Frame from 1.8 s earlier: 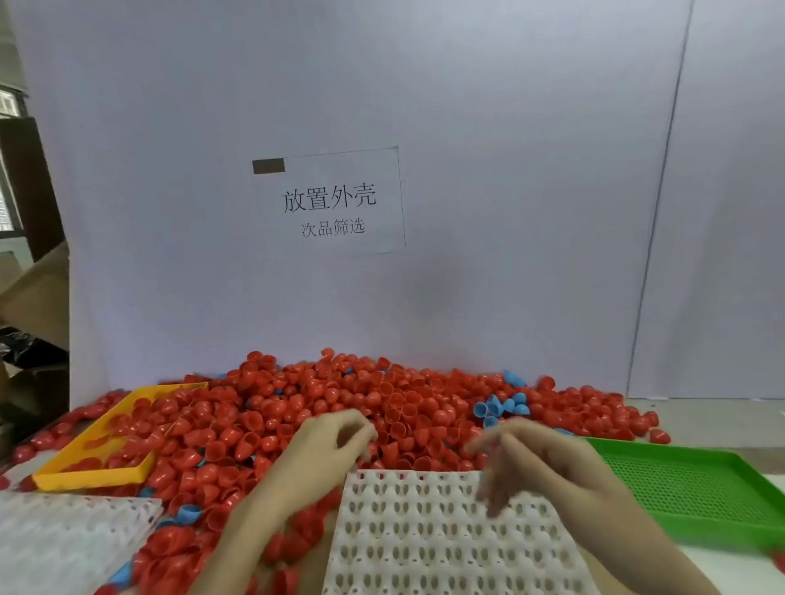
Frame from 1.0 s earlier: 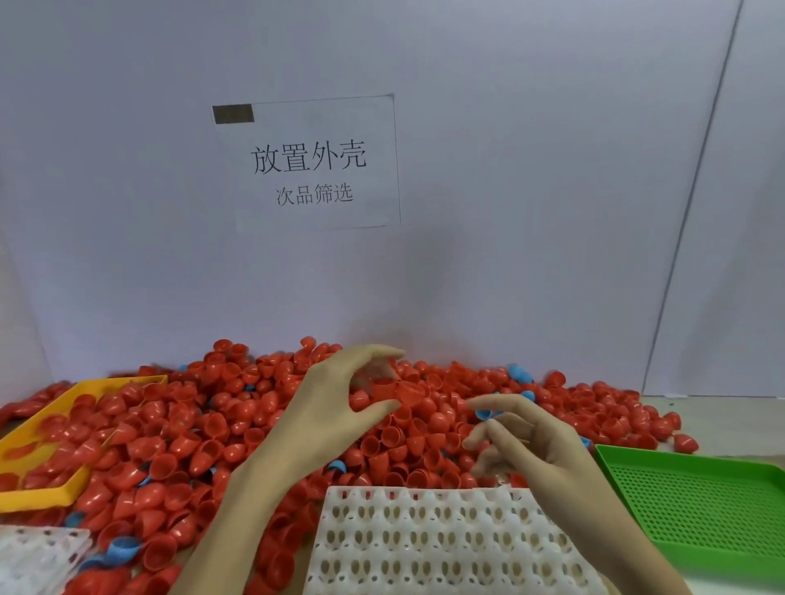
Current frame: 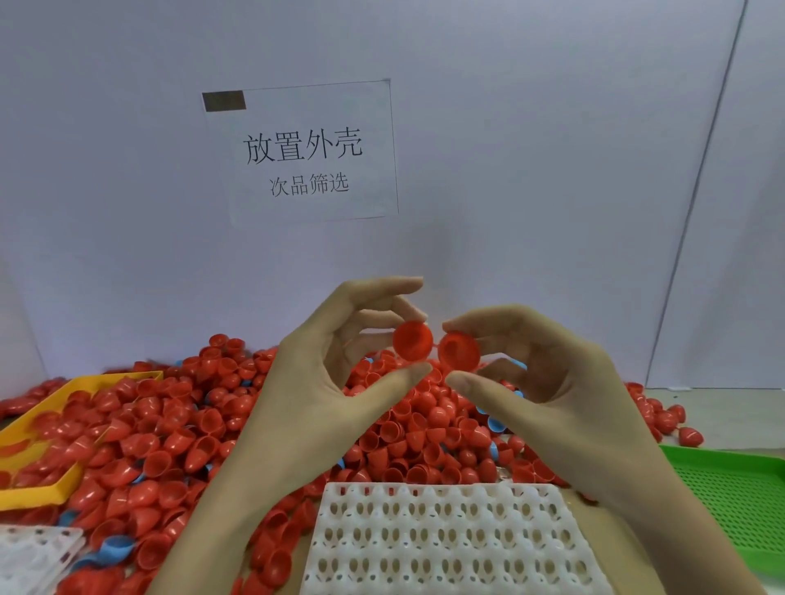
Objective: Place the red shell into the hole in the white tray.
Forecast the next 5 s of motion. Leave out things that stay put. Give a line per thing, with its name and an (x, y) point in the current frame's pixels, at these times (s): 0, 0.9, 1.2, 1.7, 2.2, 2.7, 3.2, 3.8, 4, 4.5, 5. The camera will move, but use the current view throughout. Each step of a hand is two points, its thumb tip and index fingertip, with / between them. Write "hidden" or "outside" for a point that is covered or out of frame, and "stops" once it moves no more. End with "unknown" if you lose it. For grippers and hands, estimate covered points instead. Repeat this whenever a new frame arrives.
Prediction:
red hinged plastic shell: (435, 346) (333, 491) (335, 502) (333, 503) stops
red hinged plastic shell: hidden hidden hidden hidden hidden (398, 412) (444, 435) (430, 433) (431, 442) (358, 490) (358, 503)
left hand: (429, 364)/(416, 282) (329, 478)/(338, 475) (329, 486)/(340, 483) (344, 486)/(346, 473) (349, 446)/(342, 462) (351, 434)/(357, 433) (431, 432)/(433, 408) (420, 425)/(417, 404) (432, 443)/(429, 424) (357, 475)/(363, 472) (360, 452)/(353, 454)
right hand: (453, 378)/(452, 327) (435, 429)/(424, 405) (442, 436)/(428, 431) (447, 443)/(432, 444) (399, 414)/(399, 399) (425, 419)/(422, 417) (469, 428)/(457, 440) (441, 454)/(454, 407) (430, 469)/(450, 427) (454, 458)/(445, 425) (450, 440)/(430, 415)

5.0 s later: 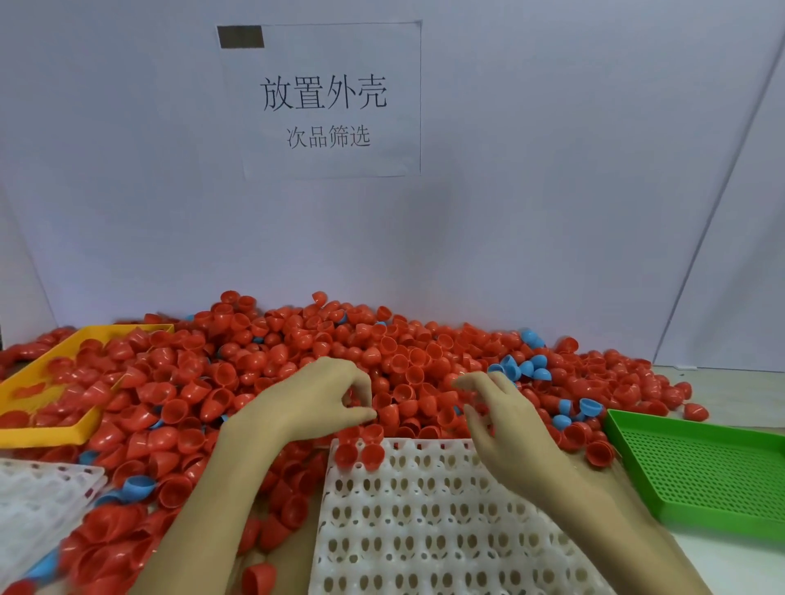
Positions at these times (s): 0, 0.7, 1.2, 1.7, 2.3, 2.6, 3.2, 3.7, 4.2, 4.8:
red hinged plastic shell: hidden (446, 388) (458, 403) (463, 391) (474, 393) (408, 433) (415, 448) stops
red hinged plastic shell: hidden hidden hidden hidden hidden hidden hidden hidden (400, 374) (461, 395)
left hand: (377, 409)/(370, 411) (393, 402)/(387, 409) (453, 412)/(462, 378) (452, 398)/(449, 359) (460, 403)/(463, 400) (427, 438)/(407, 426) (433, 426)/(411, 429) (414, 397)/(407, 386) (414, 381)/(416, 381) (459, 400)/(453, 387)
right hand: (467, 402)/(448, 377) (457, 383)/(457, 368) (482, 391)/(458, 389) (483, 386)/(465, 376) (501, 391)/(473, 377) (498, 406)/(473, 400) (488, 420)/(465, 424) (483, 422)/(460, 433) (492, 418)/(469, 424) (476, 422)/(469, 411)

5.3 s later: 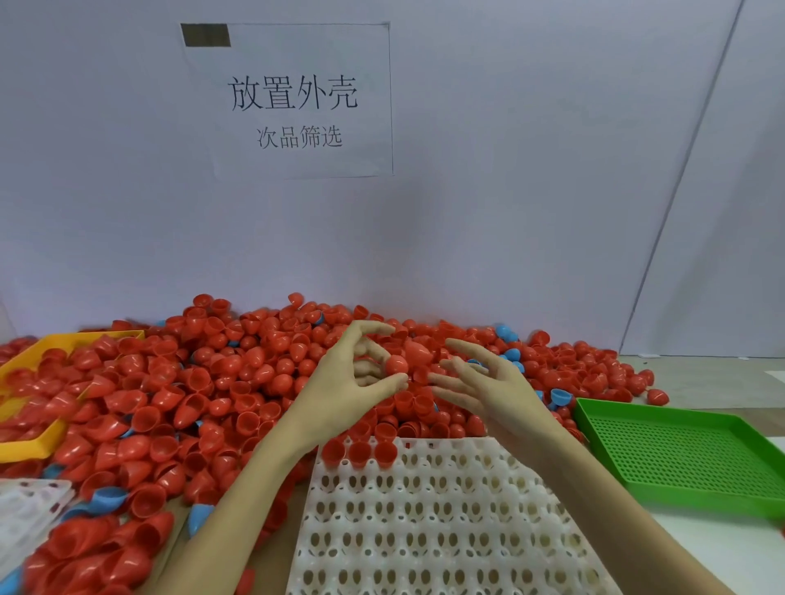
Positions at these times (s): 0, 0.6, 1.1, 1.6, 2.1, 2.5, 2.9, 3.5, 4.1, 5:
red hinged plastic shell: (406, 361) (444, 384) (457, 382) (409, 423) (412, 446) stops
red hinged plastic shell: hidden hidden hidden hidden hidden hidden hidden (406, 417) (406, 446) (419, 453)
left hand: (408, 377)/(399, 335) (435, 392)/(439, 343) (445, 380)/(453, 357) (408, 410)/(417, 401) (419, 430)/(420, 407) (427, 477)/(430, 430) (412, 471)/(420, 446) (415, 461)/(404, 412) (407, 451)/(411, 440) (406, 456)/(396, 484)
right hand: (450, 355)/(443, 337) (455, 410)/(463, 368) (456, 415)/(464, 362) (466, 431)/(433, 397) (474, 422)/(445, 402) (481, 431)/(450, 429) (448, 363)/(434, 353) (422, 424)/(410, 416) (432, 447)/(419, 441) (428, 453)/(416, 438)

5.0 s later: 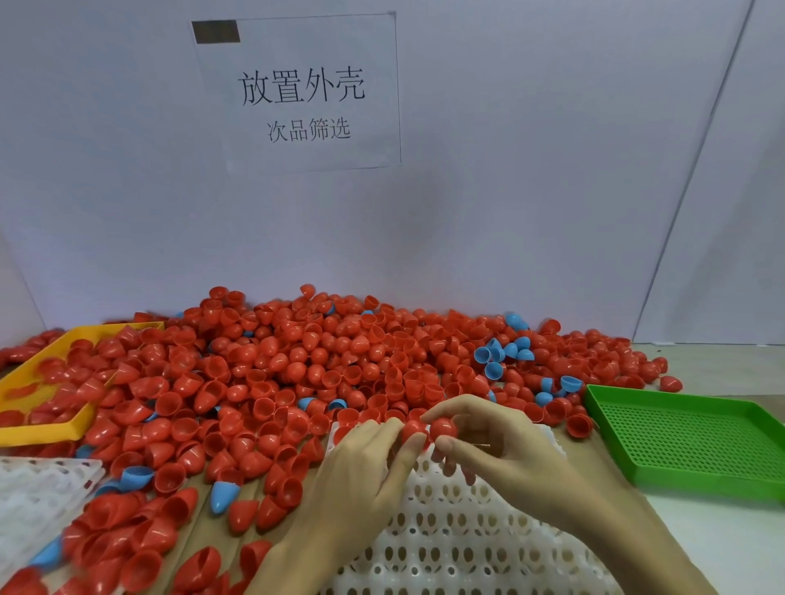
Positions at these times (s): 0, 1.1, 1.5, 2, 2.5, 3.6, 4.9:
red hinged plastic shell: (428, 432) (447, 430) (441, 430) stops
red hinged plastic shell: hidden hidden hidden hidden hidden (442, 407) (456, 470)
left hand: (416, 437)/(407, 464) (423, 453)/(420, 456) (421, 458)/(415, 469) (422, 459)/(416, 476) (419, 456)/(415, 463) (423, 445)/(418, 417) (447, 482)/(453, 438)
right hand: (437, 434)/(425, 420) (446, 428)/(447, 412) (437, 427)/(429, 410) (384, 347)/(354, 311) (402, 342)/(394, 301) (450, 398)/(439, 370) (464, 427)/(431, 444)

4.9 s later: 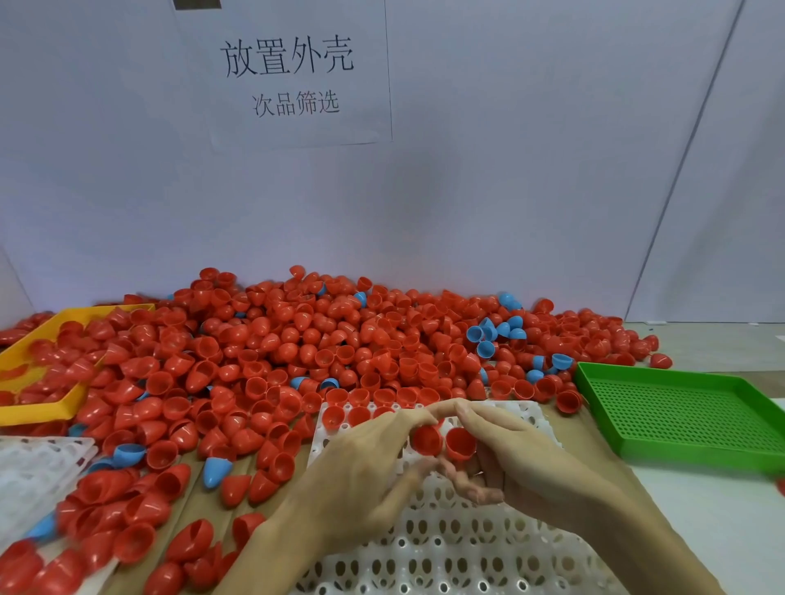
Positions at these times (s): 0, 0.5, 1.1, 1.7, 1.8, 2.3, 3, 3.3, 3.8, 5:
red hinged plastic shell: (443, 442) (428, 432) (460, 397) (445, 414) stops
red hinged plastic shell: hidden hidden hidden hidden hidden (420, 356) (418, 391) (418, 414) (426, 431) hidden
left hand: (435, 453)/(441, 411) (407, 428)/(429, 381) (423, 444)/(431, 427) (418, 441)/(420, 447) (419, 441)/(419, 448) (415, 442)/(416, 451) (414, 423)/(387, 372) (407, 423)/(404, 393) (415, 434)/(419, 405) (333, 377)/(332, 364)
right hand: (452, 401)/(420, 418) (443, 432)/(428, 407) (470, 394)/(452, 384) (456, 387)/(446, 381) (444, 371)/(437, 357) (417, 361)/(417, 343) (420, 405)/(420, 358) (426, 443)/(431, 416) (438, 437)/(422, 408) (450, 423)/(428, 426)

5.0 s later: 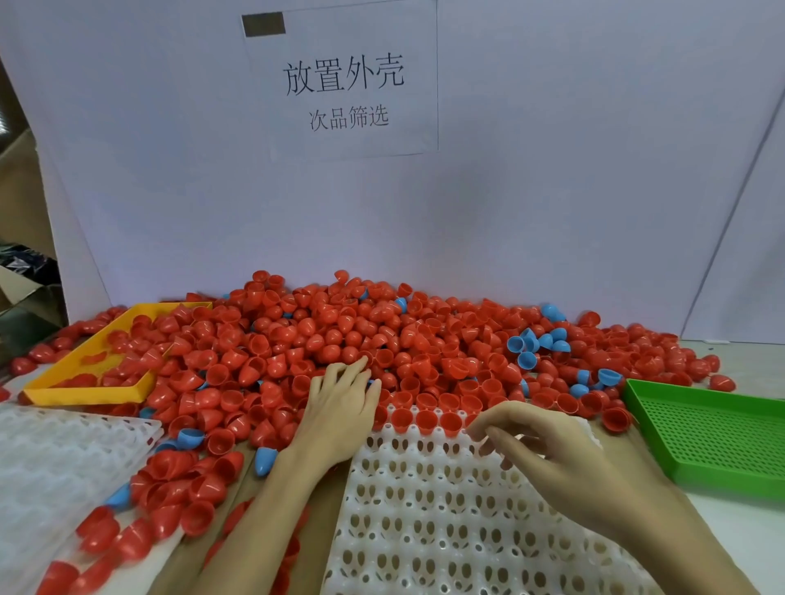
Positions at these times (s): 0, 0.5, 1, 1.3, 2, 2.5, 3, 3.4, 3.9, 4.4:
red hinged plastic shell: hidden (449, 373) (473, 412) (474, 424) (515, 406) (530, 421) (524, 421) stops
red hinged plastic shell: hidden hidden hidden hidden hidden hidden hidden (512, 365) (459, 409) (432, 412)
left hand: (375, 379)/(372, 367) (437, 391)/(424, 391) (463, 424)/(447, 390) (459, 419)/(460, 385) (479, 438)/(476, 424) (497, 472)/(493, 469) (494, 476)/(490, 473) (491, 471)/(488, 471) (474, 425)/(450, 384) (440, 415)/(431, 403)
right hand: (492, 431)/(470, 433) (493, 418)/(488, 375) (485, 441)/(478, 408) (494, 425)/(477, 419) (514, 410)/(510, 394) (531, 416)/(525, 406) (505, 366)/(499, 350) (524, 365)/(509, 344) (468, 411)/(459, 374) (472, 351)/(478, 288)

